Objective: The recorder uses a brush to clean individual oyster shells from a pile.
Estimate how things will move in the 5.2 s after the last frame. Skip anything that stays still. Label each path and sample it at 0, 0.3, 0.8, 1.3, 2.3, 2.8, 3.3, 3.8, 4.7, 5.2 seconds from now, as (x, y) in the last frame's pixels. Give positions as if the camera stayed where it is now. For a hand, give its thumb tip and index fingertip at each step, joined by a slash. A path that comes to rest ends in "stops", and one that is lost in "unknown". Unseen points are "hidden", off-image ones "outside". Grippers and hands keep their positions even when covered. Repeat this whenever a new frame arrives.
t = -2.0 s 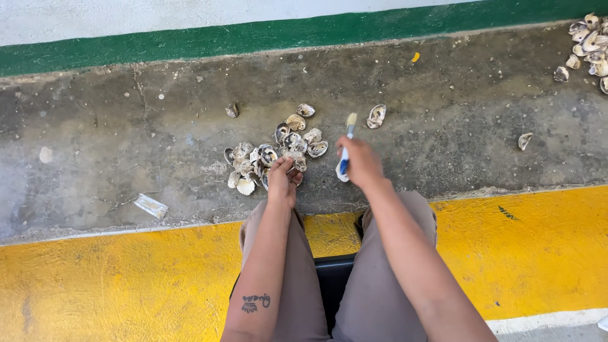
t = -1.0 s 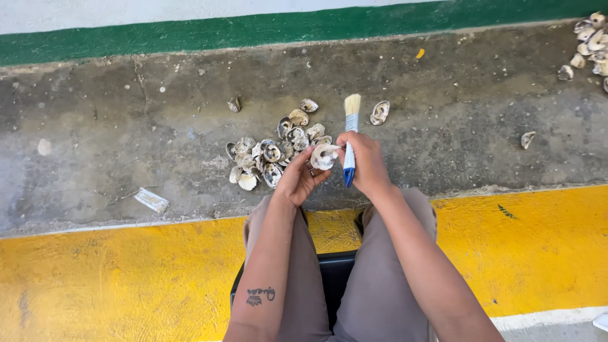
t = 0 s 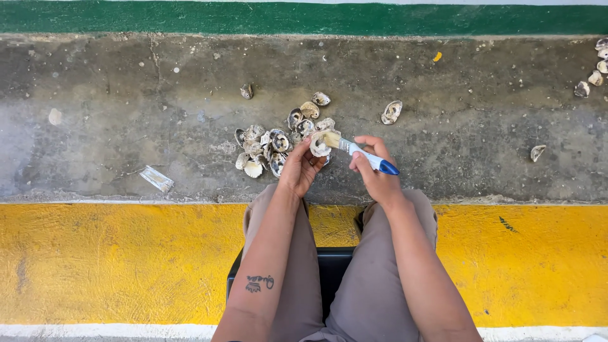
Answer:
white and blue paintbrush: (359, 153) (351, 159) (357, 161) (357, 166) (355, 164) (354, 159) (352, 153) (354, 158) (360, 158) (350, 170)
right hand: (351, 155)/(348, 143) (348, 162)/(342, 149) (352, 171)/(345, 162) (354, 172)/(347, 164) (354, 170)/(347, 161) (349, 166)/(345, 158) (342, 161)/(340, 152) (345, 164)/(344, 155) (352, 161)/(351, 154) (344, 170)/(342, 164)

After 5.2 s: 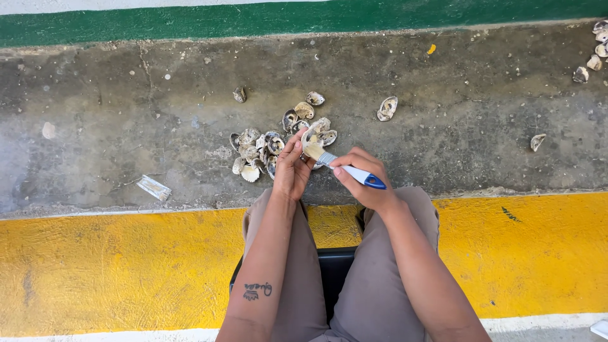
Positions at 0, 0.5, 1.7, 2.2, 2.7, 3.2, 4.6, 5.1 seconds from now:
white and blue paintbrush: (344, 167) (344, 165) (352, 147) (358, 155) (368, 150) (367, 151) (366, 150) (351, 165)
left hand: (298, 142)/(304, 128) (297, 140)/(303, 127) (295, 138)/(304, 129) (307, 143)/(309, 132) (318, 154)/(313, 134) (318, 156)/(307, 133) (316, 155)/(307, 135) (305, 147)/(299, 128)
right hand: (337, 167)/(335, 161) (337, 167)/(335, 158) (342, 155)/(343, 147) (351, 155)/(350, 150) (361, 149)/(358, 148) (361, 151)/(361, 148) (356, 149)/(358, 137) (339, 168)/(337, 156)

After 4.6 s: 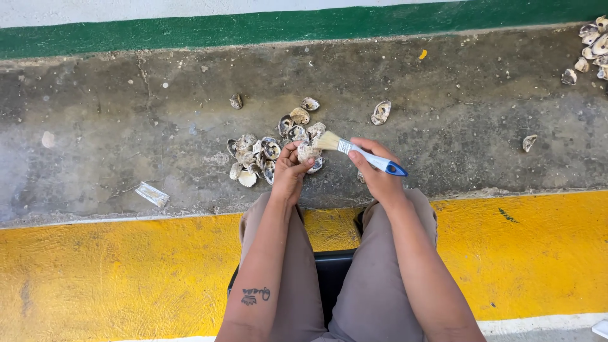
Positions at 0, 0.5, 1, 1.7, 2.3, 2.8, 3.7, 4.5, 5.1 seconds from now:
white and blue paintbrush: (361, 155) (346, 170) (343, 176) (348, 167) (341, 172) (335, 166) (334, 171) (351, 154) (349, 153)
white oyster shell: (308, 152) (302, 144) (303, 147) (299, 143) (298, 134) (298, 132) (301, 136) (306, 140) (307, 140)
left hand: (313, 161)/(303, 142) (302, 153)/(295, 135) (302, 153)/(294, 134) (292, 146)/(287, 138) (293, 144)/(287, 128) (295, 145)/(288, 130) (289, 143)/(291, 128) (296, 145)/(298, 131) (295, 144)/(299, 130)
right hand: (351, 154)/(352, 142) (335, 172)/(332, 161) (331, 181)/(328, 164) (335, 177)/(330, 163) (331, 185)/(327, 175) (326, 180)/(322, 169) (331, 178)/(325, 169) (340, 160)/(335, 154) (337, 158)/(334, 150)

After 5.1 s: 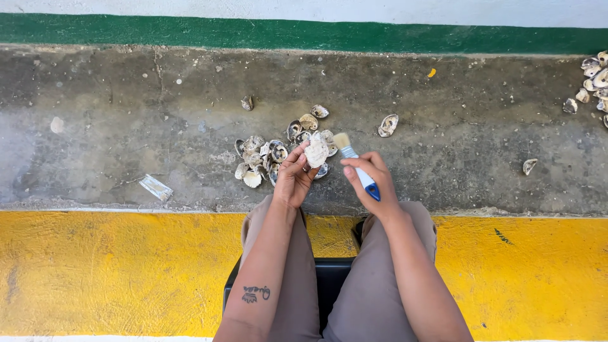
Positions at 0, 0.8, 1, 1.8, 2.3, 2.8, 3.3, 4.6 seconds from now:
white and blue paintbrush: (357, 166) (353, 173) (348, 174) (384, 121) (386, 123) (382, 127) (351, 131) (347, 176)
white oyster shell: (316, 151) (314, 150) (314, 154) (293, 152) (290, 154) (290, 154) (290, 154) hidden
mottled grey oyster shell: (388, 125) (388, 125) (388, 125) (388, 125) (376, 135) (367, 143) (321, 166) (312, 159)
left hand: (304, 155)/(308, 142) (304, 153)/(306, 141) (303, 154)/(306, 142) (294, 168)/(294, 153) (332, 183)/(342, 173) (325, 176)/(331, 168) (303, 153)/(313, 151) (300, 150)/(313, 150)
right hand: (345, 171)/(343, 163) (344, 179)/(339, 172) (341, 180)/(336, 173) (383, 140)/(372, 124) (384, 147)/(377, 130) (381, 150)/(377, 139) (347, 152)/(343, 144) (344, 174)/(343, 165)

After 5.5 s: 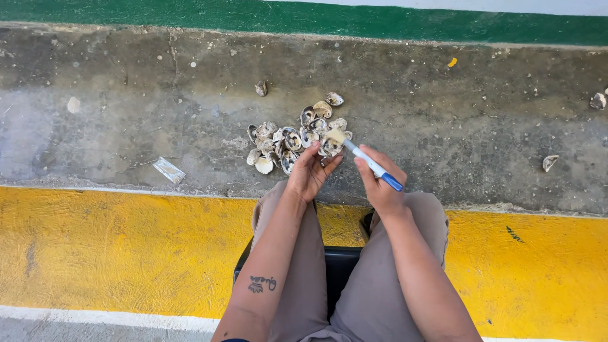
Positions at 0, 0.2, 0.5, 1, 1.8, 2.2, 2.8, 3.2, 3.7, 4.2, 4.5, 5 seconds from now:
white and blue paintbrush: (365, 160) (370, 161) (372, 159) (377, 163) (366, 177) (369, 176) (360, 177) (365, 170) (357, 176) (357, 172) (368, 167) (350, 185)
left hand: (316, 142)/(327, 142) (316, 142)/(327, 143) (320, 146)/(330, 139) (325, 153)/(328, 136) (316, 150)/(326, 140) (315, 150)/(326, 142) (307, 147)/(320, 145) (315, 150)/(321, 138) (316, 152)/(320, 137) (315, 151)/(318, 136) (304, 146)/(319, 141) (301, 141)/(324, 141)
right hand: (357, 161)/(363, 149) (361, 161)/(365, 149) (364, 159)/(367, 148) (371, 158)/(373, 150) (362, 171)/(362, 164) (364, 172)/(366, 163) (356, 175)/(355, 164) (359, 172)/(359, 161) (352, 174)/(350, 163) (353, 172)/(351, 160) (363, 167)/(363, 157) (346, 186)/(343, 177)

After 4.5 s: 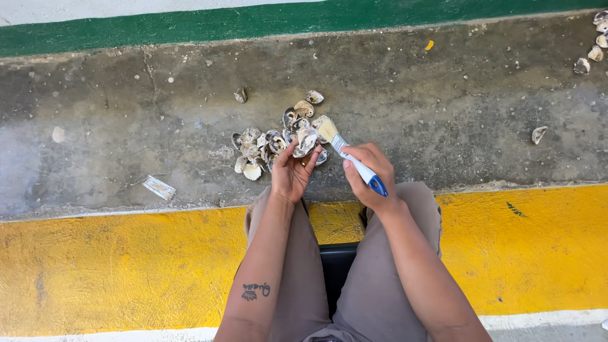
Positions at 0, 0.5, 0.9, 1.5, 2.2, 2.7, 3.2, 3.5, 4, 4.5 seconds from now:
white and blue paintbrush: (352, 160) (336, 180) (338, 175) (333, 174) (333, 175) (339, 168) (355, 162) (370, 149) (376, 148) (370, 157)
mottled grey oyster shell: (306, 143) (309, 144) (305, 146) (305, 147) (305, 147) (305, 144) (306, 145) (312, 148) (313, 153) (314, 156)
right hand: (348, 160)/(346, 150) (332, 181)/(327, 172) (332, 178)/(328, 166) (329, 180)/(323, 168) (332, 176)/(325, 163) (336, 169)/(334, 157) (350, 161)/(347, 153) (363, 150)/(360, 144) (373, 147)/(367, 143) (367, 153)/(361, 151)

